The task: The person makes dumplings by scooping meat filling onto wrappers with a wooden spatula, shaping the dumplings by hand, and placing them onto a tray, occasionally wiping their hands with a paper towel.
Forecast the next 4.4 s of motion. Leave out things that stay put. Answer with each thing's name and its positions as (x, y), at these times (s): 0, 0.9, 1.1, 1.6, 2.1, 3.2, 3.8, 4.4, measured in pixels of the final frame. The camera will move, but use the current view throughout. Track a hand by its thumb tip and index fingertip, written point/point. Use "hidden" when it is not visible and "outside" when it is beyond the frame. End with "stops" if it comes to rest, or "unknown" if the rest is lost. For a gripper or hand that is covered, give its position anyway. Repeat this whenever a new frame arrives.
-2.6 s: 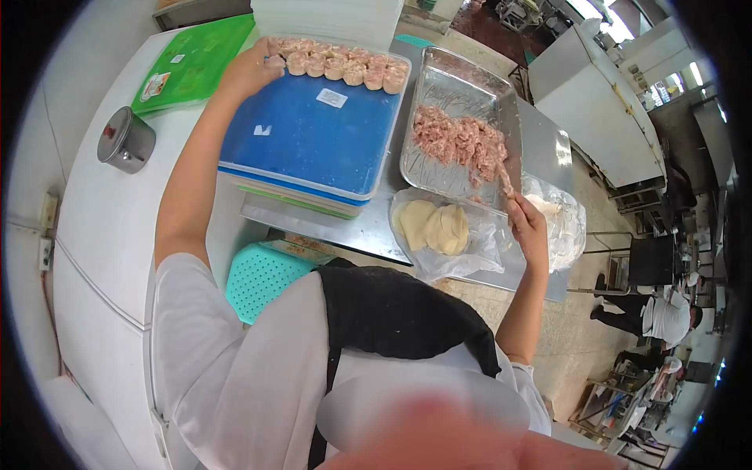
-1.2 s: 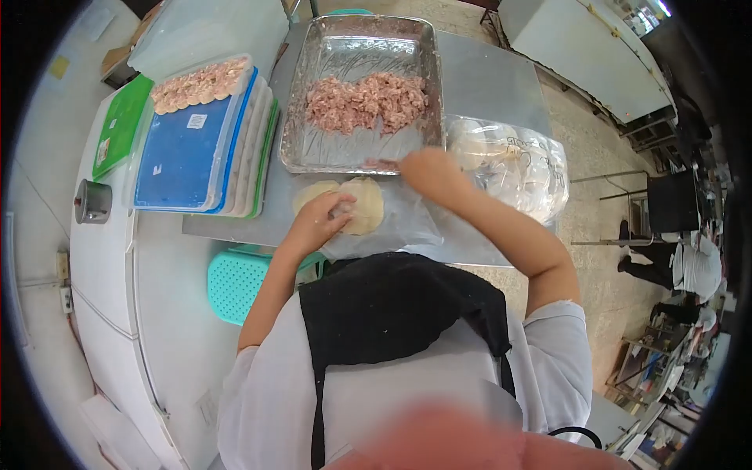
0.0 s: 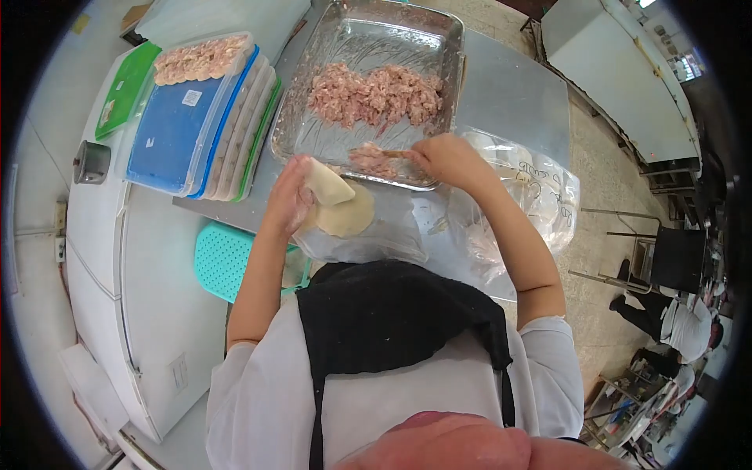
wooden spatula: (388, 154) (401, 162) (386, 171) (363, 140) (360, 134) (399, 127) (347, 129) (355, 143)
round dumpling wrapper: (328, 183) (291, 140) (289, 126) (320, 124) (302, 124) (327, 127) (321, 103) (316, 131)
left hand: (303, 158)/(306, 162) (272, 123)/(286, 117) (267, 115)/(281, 107) (280, 113)/(316, 104) (272, 105)/(302, 99) (280, 106)/(329, 100) (292, 79)/(327, 79) (341, 155)/(350, 132)
right hand: (414, 152)/(423, 156) (413, 158)/(428, 163) (402, 173)/(410, 176) (388, 147)/(387, 136) (387, 143)/(390, 153) (424, 137)/(424, 126) (384, 158)/(380, 131) (396, 164)/(389, 147)

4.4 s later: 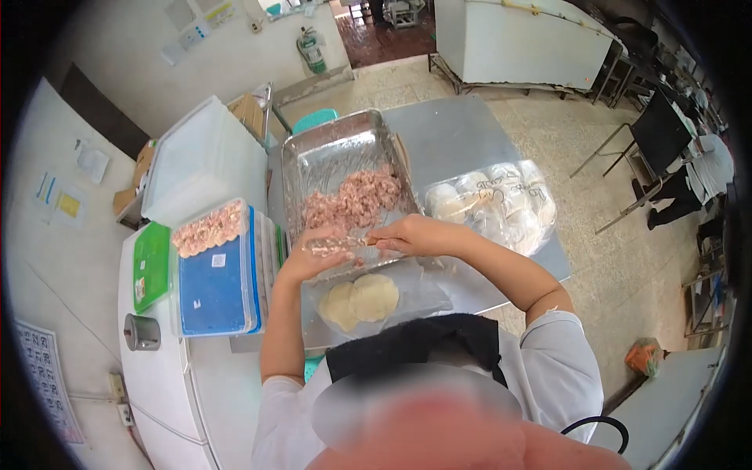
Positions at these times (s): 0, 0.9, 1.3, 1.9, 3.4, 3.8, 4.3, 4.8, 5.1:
wooden spatula: (350, 242) (371, 230) (349, 248) (331, 269) (378, 171) (369, 187) (357, 209) (327, 192) (354, 225)
round dumpling wrapper: (322, 247) (332, 236) (313, 253) (182, 267) (178, 254) stops
minced meat filling: (353, 200) (353, 200) (353, 200) (353, 200) (352, 204) (341, 211) (347, 223) (361, 224) (363, 232)
left hand: (346, 255)/(344, 238) (356, 240)/(347, 223) (340, 260)/(329, 244) (187, 278)/(176, 263) (313, 278)/(303, 256) (328, 250)/(303, 232) (301, 238)/(287, 224) (294, 241)/(282, 228) (298, 242)/(282, 229)
right hand: (381, 241)/(372, 233) (400, 227)/(391, 215) (386, 246)/(376, 233) (344, 279)/(341, 265) (396, 163)/(408, 162) (371, 196)/(374, 196) (368, 197)/(374, 191) (331, 185)/(341, 182) (357, 222)/(367, 213)

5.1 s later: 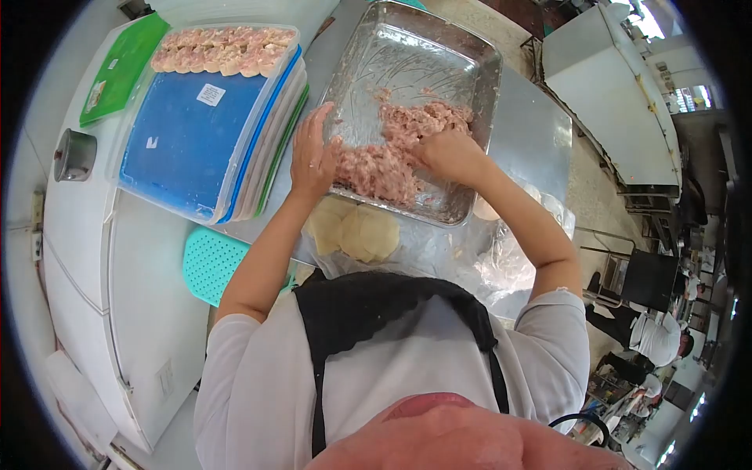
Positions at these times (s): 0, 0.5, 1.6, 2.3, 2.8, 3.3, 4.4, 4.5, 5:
wooden spatula: (408, 150) (425, 173) (469, 122) (407, 152) (393, 131) (387, 119) (373, 136) (392, 115) (408, 144)
minced meat filling: (395, 153) (393, 155) (393, 155) (380, 164) stops
left hand: (342, 134)/(328, 102) (345, 131)/(332, 103) (346, 135)/(330, 106) (341, 133)/(327, 104) (328, 134)/(315, 104) (320, 138)/(309, 106) (318, 137)/(304, 104) (321, 137)/(306, 104) (327, 134)/(311, 104)
right hand: (416, 152)/(430, 149) (449, 177)/(451, 176) (495, 119)/(498, 120) (425, 160)/(429, 158) (423, 133)/(419, 129) (405, 123)/(404, 120) (412, 128)/(397, 124) (423, 120)/(407, 113) (436, 152)/(437, 148)

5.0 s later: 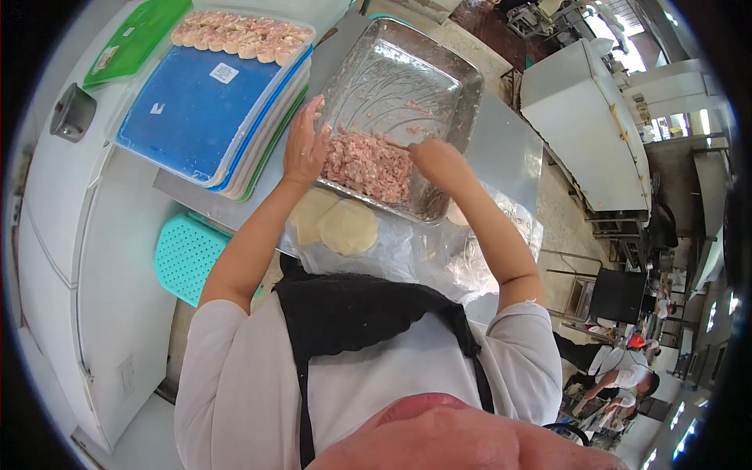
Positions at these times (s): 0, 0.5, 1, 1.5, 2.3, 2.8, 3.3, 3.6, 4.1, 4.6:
wooden spatula: (395, 146) (427, 113) (426, 160) (397, 146) (411, 157) (419, 169) (411, 182) (433, 173) (442, 146) (446, 128)
right hand: (419, 154)/(420, 151) (439, 129)/(438, 129) (445, 157)/(445, 157) (425, 163)/(427, 164) (432, 170)/(433, 171) (441, 179)/(441, 182) (419, 199)/(420, 200) (442, 198)/(444, 199) (449, 164)/(449, 164) (447, 145)/(449, 149)

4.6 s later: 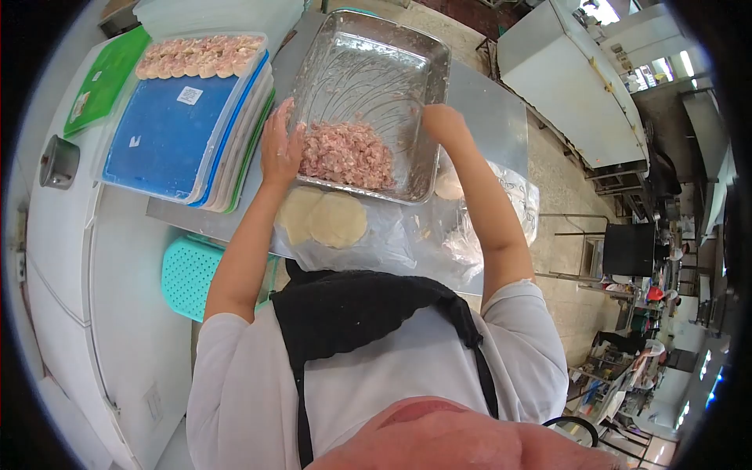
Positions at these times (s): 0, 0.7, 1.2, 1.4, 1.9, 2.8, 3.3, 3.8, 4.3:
wooden spatula: (416, 105) (422, 94) (426, 100) (420, 116) (425, 99) (398, 172) (411, 156) (377, 153) (371, 126)
minced meat filling: (345, 154) (345, 154) (345, 154) (345, 154) (345, 154) (346, 154) (345, 156) (339, 151) (333, 142)
right hand: (420, 120)/(424, 124) (429, 89)/(430, 89) (432, 109)/(431, 109) (429, 133)/(431, 131) (435, 117)/(435, 119) (413, 181)/(415, 181) (445, 163)/(441, 160) (382, 158)/(388, 151) (381, 119)/(393, 119)

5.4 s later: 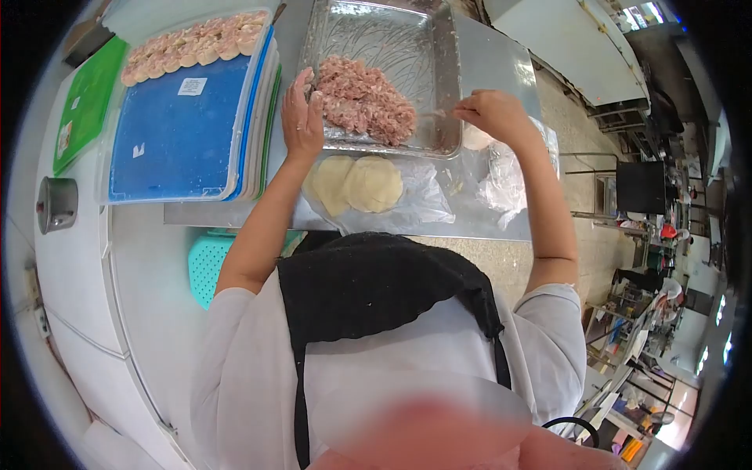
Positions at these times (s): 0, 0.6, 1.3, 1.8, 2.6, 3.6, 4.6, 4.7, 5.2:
wooden spatula: (437, 113) (408, 101) (426, 114) stops
white paper towel: hidden hidden (526, 185) (511, 168) (535, 176) (467, 143) (475, 207) (500, 234) outside
left hand: (319, 89)/(308, 67) (327, 86)/(315, 67) (333, 83)/(323, 67) (336, 84)/(328, 73) (349, 87)/(343, 73) (441, 142)/(443, 135) (447, 200)/(449, 191) (455, 210)/(461, 201) (488, 302)/(492, 295)
right hand: (460, 105)/(461, 101) (417, 104)/(419, 101) (526, 186)/(529, 180) (509, 172)/(511, 169) (541, 179)/(538, 164) (474, 159)/(478, 136) (478, 223)/(482, 215) (494, 244)/(501, 239) outside

